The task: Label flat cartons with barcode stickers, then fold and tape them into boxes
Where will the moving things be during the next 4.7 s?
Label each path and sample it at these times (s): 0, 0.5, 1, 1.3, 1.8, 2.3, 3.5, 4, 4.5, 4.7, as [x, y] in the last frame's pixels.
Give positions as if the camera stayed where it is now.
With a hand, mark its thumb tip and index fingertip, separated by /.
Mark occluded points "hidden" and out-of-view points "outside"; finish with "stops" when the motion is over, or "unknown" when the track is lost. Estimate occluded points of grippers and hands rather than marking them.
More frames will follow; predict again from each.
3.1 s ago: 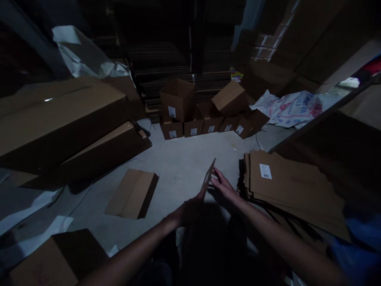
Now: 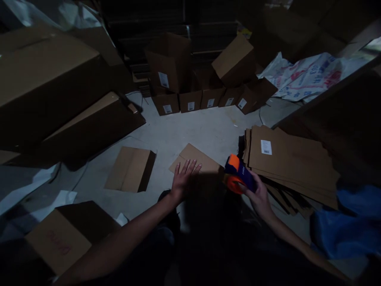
small brown cardboard carton: [198, 171] [192, 172] [192, 173] [192, 173] [193, 174] [201, 173] [201, 174] [202, 170] [200, 168] [194, 156]
orange and blue tape dispenser: [239, 176] [206, 176] [200, 176] [194, 174] [196, 175] [226, 195] [246, 206] [266, 218] stops
left hand: [198, 180]/[202, 166] [188, 161]/[197, 170] unknown
right hand: [241, 186]/[245, 172] [213, 189]/[217, 174] [214, 192]/[207, 173] [209, 189]/[202, 170] [208, 188]/[203, 170] [239, 203]/[231, 188] [256, 206]/[249, 203] unknown

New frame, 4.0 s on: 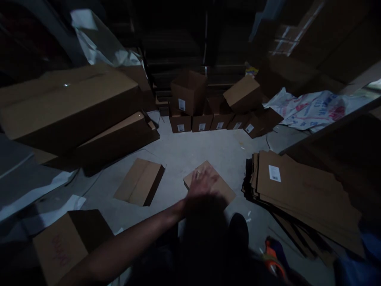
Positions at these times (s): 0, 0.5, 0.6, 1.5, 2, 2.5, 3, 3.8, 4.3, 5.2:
small brown cardboard carton: [210, 188] [208, 186] [204, 173] [182, 137] stops
small brown cardboard carton: [302, 195] [302, 195] [302, 195] [302, 195] [297, 187] [305, 188] [301, 196] [211, 186] [207, 182] [206, 184]
left hand: [211, 183]/[209, 169] [186, 172]/[183, 165] [179, 180]/[179, 161] [171, 137]/[161, 134] [183, 161]/[178, 151] [192, 167]/[189, 157] [194, 173]/[191, 165] [215, 184]/[217, 183] [205, 185]/[204, 178] [210, 173]/[222, 165]

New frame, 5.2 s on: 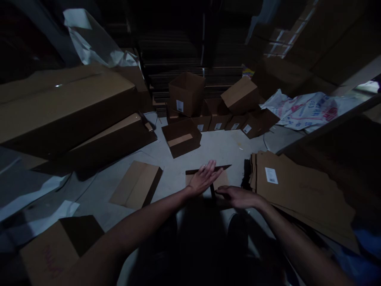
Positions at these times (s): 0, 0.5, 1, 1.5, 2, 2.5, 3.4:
small brown cardboard carton: [207, 187] [211, 195] [203, 196] [197, 194] [196, 195] [196, 197] [200, 196]
orange and blue tape dispenser: hidden hidden [272, 248] [224, 200] [211, 208] [207, 211] [201, 205]
left hand: [210, 176]/[222, 167] [206, 200]/[216, 186] [188, 201]/[207, 193] [185, 209]/[200, 199] [193, 192]/[197, 202] [192, 197]/[193, 202] [183, 182]/[178, 181]
right hand: [219, 203]/[219, 200] [250, 204]/[252, 194] [278, 259]/[284, 260] [223, 211]/[227, 198] [219, 220]/[217, 205] [219, 224]/[211, 198] [212, 219]/[205, 201]

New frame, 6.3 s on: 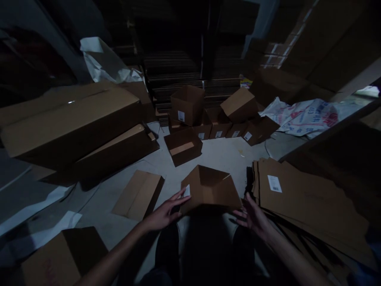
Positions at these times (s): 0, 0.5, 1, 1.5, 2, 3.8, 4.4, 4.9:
small brown cardboard carton: [210, 192] [217, 161] [223, 138] stops
small brown cardboard carton: [307, 205] [307, 205] [304, 199] [265, 193] [210, 202] [221, 187] [223, 192] [216, 207]
left hand: [185, 214]/[191, 196] [186, 208]/[187, 187] [190, 212]/[189, 192] [205, 190]/[203, 181] [211, 205]/[207, 193] [205, 193]/[214, 178] [221, 185]/[224, 180] [200, 209]/[216, 198]

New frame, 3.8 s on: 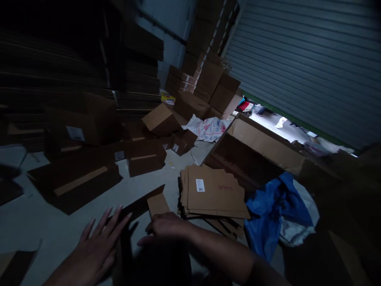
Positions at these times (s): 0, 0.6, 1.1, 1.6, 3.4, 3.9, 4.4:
small brown cardboard carton: [143, 222] [142, 231] [134, 257] [131, 261] [129, 262] [133, 258] hidden
orange and blue tape dispenser: [210, 274] [210, 274] [211, 267] [212, 262] [132, 267] [183, 250] [186, 246]
left hand: [119, 244]/[132, 216] [139, 223]/[145, 212] [111, 275]/[137, 241] outside/[133, 251] [97, 260]/[91, 259] [107, 250]/[115, 239] unknown
right hand: [139, 248]/[146, 235] [159, 238]/[156, 231] [206, 241]/[204, 232] [216, 264]/[217, 264] [154, 270]/[137, 251] [199, 252]/[184, 238] [201, 251]/[189, 239]

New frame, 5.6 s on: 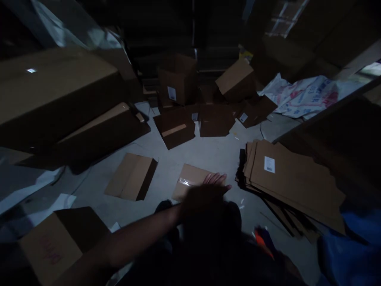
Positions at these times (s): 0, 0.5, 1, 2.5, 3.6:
small brown cardboard carton: [198, 187] [199, 163] [172, 104] stops
small brown cardboard carton: [295, 181] [295, 181] [295, 181] [207, 169] [200, 172]
left hand: [224, 197]/[229, 184] [178, 171]/[170, 151] [160, 151]/[151, 139] [202, 188]/[201, 178] [198, 164]/[205, 155]

